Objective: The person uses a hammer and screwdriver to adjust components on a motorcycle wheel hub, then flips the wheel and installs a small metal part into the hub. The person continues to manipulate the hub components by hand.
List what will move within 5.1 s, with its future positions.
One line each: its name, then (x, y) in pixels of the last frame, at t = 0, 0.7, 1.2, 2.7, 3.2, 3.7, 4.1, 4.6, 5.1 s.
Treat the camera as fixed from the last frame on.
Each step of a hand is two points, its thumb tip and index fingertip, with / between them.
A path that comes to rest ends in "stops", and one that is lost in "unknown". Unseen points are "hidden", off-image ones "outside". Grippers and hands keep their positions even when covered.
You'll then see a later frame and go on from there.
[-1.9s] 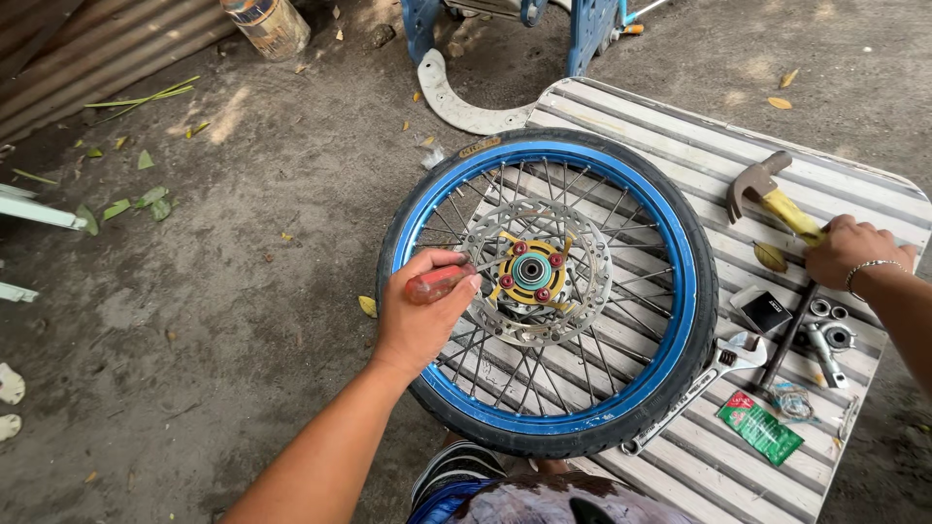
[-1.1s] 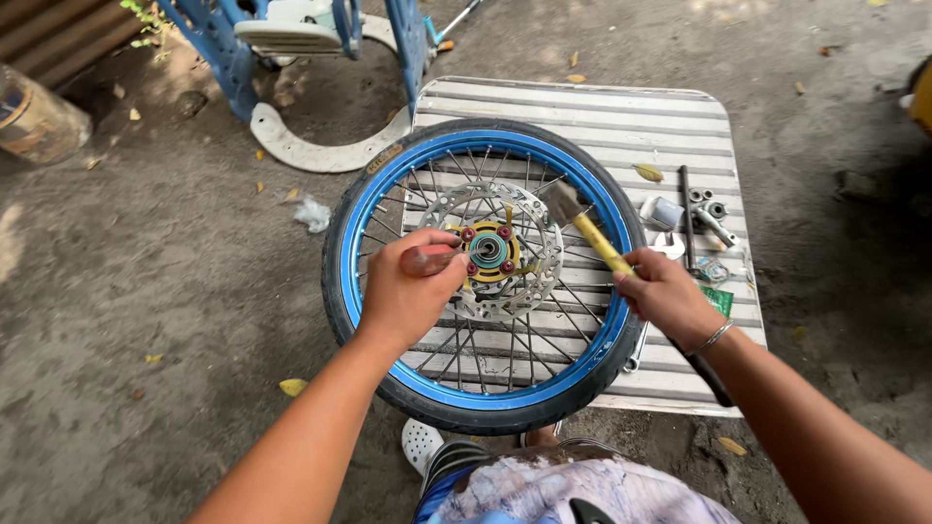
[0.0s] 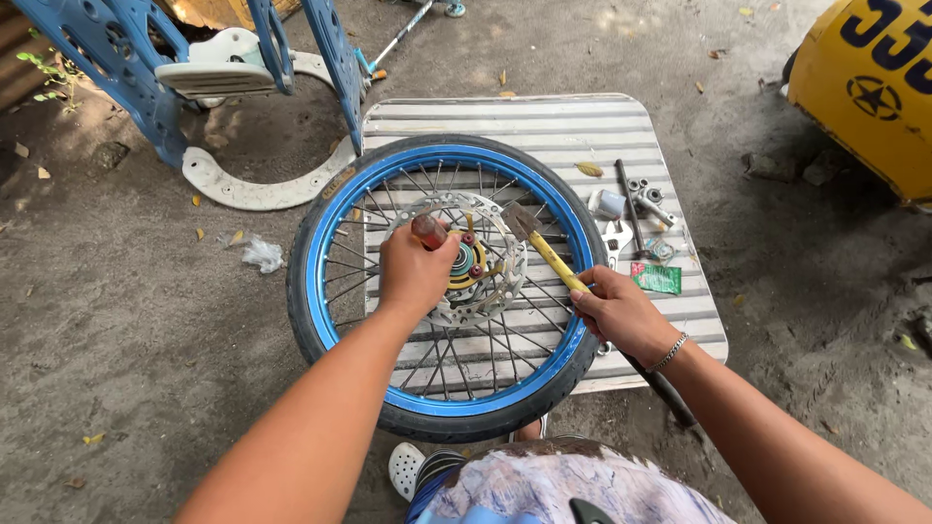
yellow-handled claw hammer: (585, 298) (574, 279) (555, 244) (524, 205) (529, 192) (555, 169) (587, 178) (617, 242) (682, 270)
red-handled screwdriver: (433, 236) (446, 242) (459, 224) (442, 208) (443, 204) (434, 207) (444, 196) (494, 191) (536, 192)
left hand: (459, 236)/(446, 232) (468, 241)/(459, 242) (482, 227)/(465, 233) (468, 210)/(457, 214) (469, 209)/(455, 209) (464, 214)/(451, 219) (464, 200)/(450, 198) (516, 208)/(499, 193) (551, 224)/(525, 204)
right hand: (572, 293)/(572, 298) (560, 269)/(564, 292) (547, 251)/(574, 271) (514, 209)/(548, 223) (514, 198)/(542, 199) (528, 167)/(556, 182) (564, 172)/(591, 200) (593, 224)/(615, 264) (669, 245)/(669, 285)

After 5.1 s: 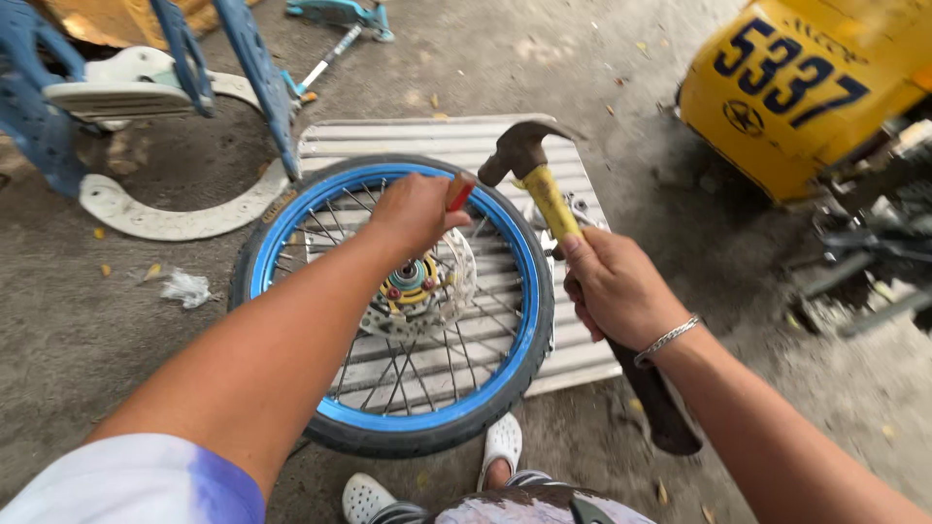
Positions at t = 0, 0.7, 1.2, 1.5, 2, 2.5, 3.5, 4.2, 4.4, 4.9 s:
yellow-handled claw hammer: (580, 259) (636, 167) (594, 174) (589, 229) (586, 284) (602, 314) (573, 290) (610, 299) (606, 300) (535, 223)
red-handled screwdriver: (456, 196) (441, 216) (435, 207) (410, 211) (401, 280) (456, 282) (431, 259) (399, 214) (398, 218) (392, 195)
left hand: (471, 226)/(447, 208) (459, 238)/(434, 226) (451, 225)/(429, 215) (439, 223)/(410, 217) (436, 278)/(411, 265) (456, 297)/(449, 267) (437, 272)/(427, 250) (414, 220)/(396, 205) (406, 227)/(390, 208) (398, 203)/(390, 192)
right hand: (567, 237)/(570, 274) (620, 154)/(605, 189) (588, 151)/(582, 195) (575, 207)/(572, 247) (571, 271)/(575, 303) (595, 311)/(593, 336) (559, 281)/(562, 304) (602, 285)/(593, 311) (598, 290)/(597, 319) (518, 202)/(528, 239)

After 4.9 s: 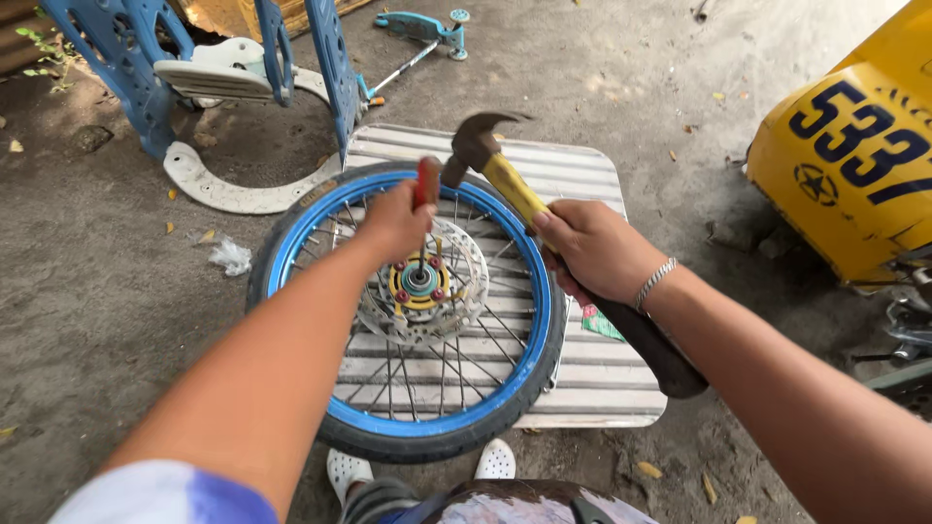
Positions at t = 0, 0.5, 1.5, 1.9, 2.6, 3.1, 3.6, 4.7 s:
yellow-handled claw hammer: (553, 237) (556, 127) (529, 210) (589, 118) (634, 228) (684, 340) (662, 304) (609, 285)
red-handled screwdriver: (425, 196) (431, 211) (438, 208) (440, 213) (429, 139) (608, 276) (611, 314) (595, 282)
left hand: (430, 205)/(424, 194) (437, 226)/(428, 213) (441, 229)/(435, 205) (443, 230)/(436, 211) (445, 149)/(428, 137) (600, 283)/(616, 269) (610, 334)/(614, 326) (527, 323)/(535, 289)
right hand: (538, 215)/(545, 252) (528, 118)/(537, 154) (513, 187)/(523, 200) (562, 106)/(566, 159) (614, 203)/(619, 244) (667, 324)/(681, 322) (650, 302)/(663, 291) (599, 286)/(609, 263)

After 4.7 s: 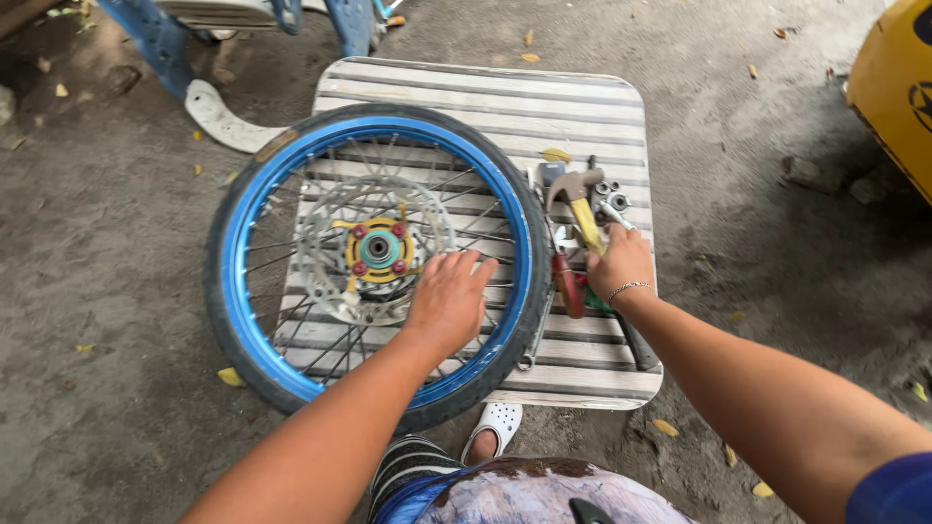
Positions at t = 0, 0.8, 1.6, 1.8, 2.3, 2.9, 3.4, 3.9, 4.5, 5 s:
blue-rimmed motorcycle wheel: (377, 265) (374, 252) (386, 241) (388, 236) (380, 171) (378, 25) (409, 16) outside (515, 45) (555, 98)
yellow-handled claw hammer: (599, 255) (617, 235) stops
left hand: (481, 297)/(493, 261) (320, 319)/(324, 266) (273, 347)/(290, 325) (273, 327)/(287, 303) (302, 226)/(328, 183) (296, 98)/(284, 51) (387, 100)/(356, 50) (446, 124)/(420, 89) (393, 203)/(375, 180) (326, 290)/(319, 244)
right hand: (587, 255)/(603, 229) (370, 311)/(372, 279) (407, 260)/(403, 249) (408, 235)/(404, 211) (376, 289)/(383, 203) outside outside outside outside outside

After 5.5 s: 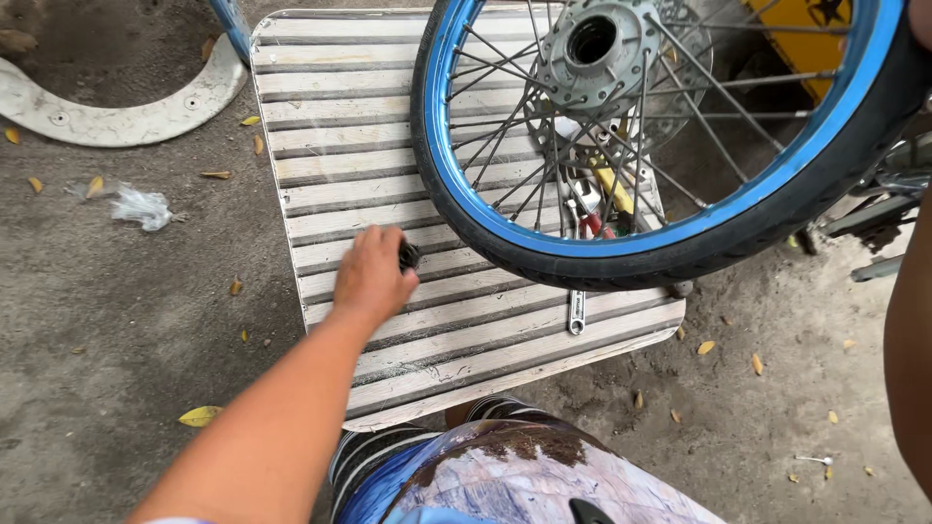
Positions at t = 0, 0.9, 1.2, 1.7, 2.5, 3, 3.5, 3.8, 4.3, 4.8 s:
blue-rimmed motorcycle wheel: (651, 84) (622, 152) (619, 157) (546, 200) (500, 217) (500, 222) (505, 212) (488, 211) (484, 226) (488, 221)
dark worn wheel bearing: (406, 256) (397, 96) (397, 96) (397, 96) (397, 96) (397, 96) (397, 96) (397, 96) (382, 78) (401, 56)
left hand: (413, 273)/(398, 240) (416, 219)/(387, 220) (424, 189)/(381, 185) (377, 168)/(341, 169) (351, 189)/(308, 183) (363, 190)/(327, 184) (388, 80)/(384, 53) (398, 79)/(408, 43) (398, 72)/(391, 49) (377, 53)/(371, 28)

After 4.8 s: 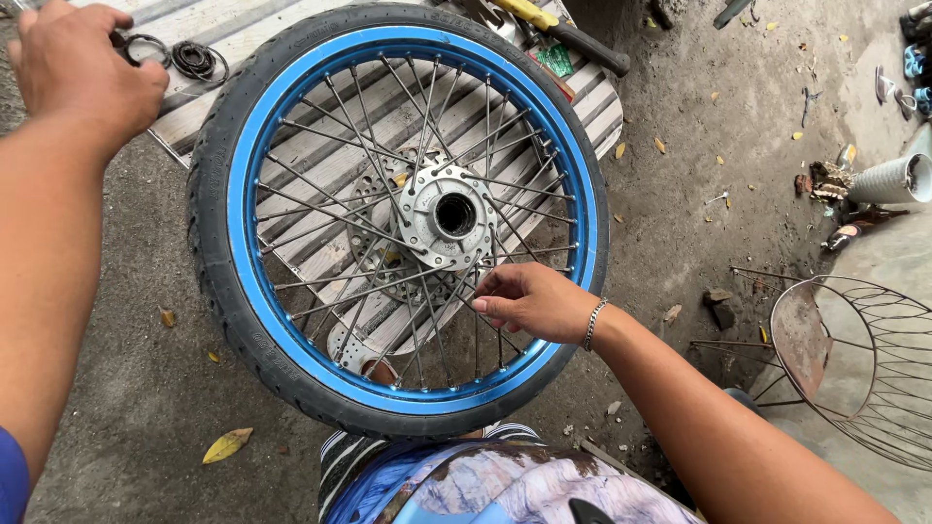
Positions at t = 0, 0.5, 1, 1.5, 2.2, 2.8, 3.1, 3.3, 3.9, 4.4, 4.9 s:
dark worn wheel bearing: (191, 58) (170, 60) (208, 14) (228, 16) (384, 158) (512, 172) (544, 152) (560, 147) (667, 164) (651, 171) (659, 169)
silver bearing in clear plastic wrap: hidden hidden hidden hidden hidden (541, 65) (551, 69) (589, 39) (655, 128) (640, 134) (634, 129)
left hand: (154, 71)/(120, 35) (188, 75)/(157, 44) (197, 10)/(198, 24) (236, 28)/(229, 28) (403, 174)/(374, 159) (538, 184)/(501, 174) (575, 165)/(536, 153) (593, 160)/(551, 138) (708, 195)/(674, 138) (692, 209)/(661, 146) (705, 200)/(666, 146)
right hand: (475, 302)/(477, 305) (477, 297)/(477, 300) (484, 303)/(484, 304) (524, 263)/(517, 263) (606, 93)/(610, 86) (550, 91)/(553, 78) (554, 81)/(550, 57) (585, 54)/(578, 39) (663, 153)/(633, 110) (648, 151)/(616, 136) (644, 139)/(623, 138)

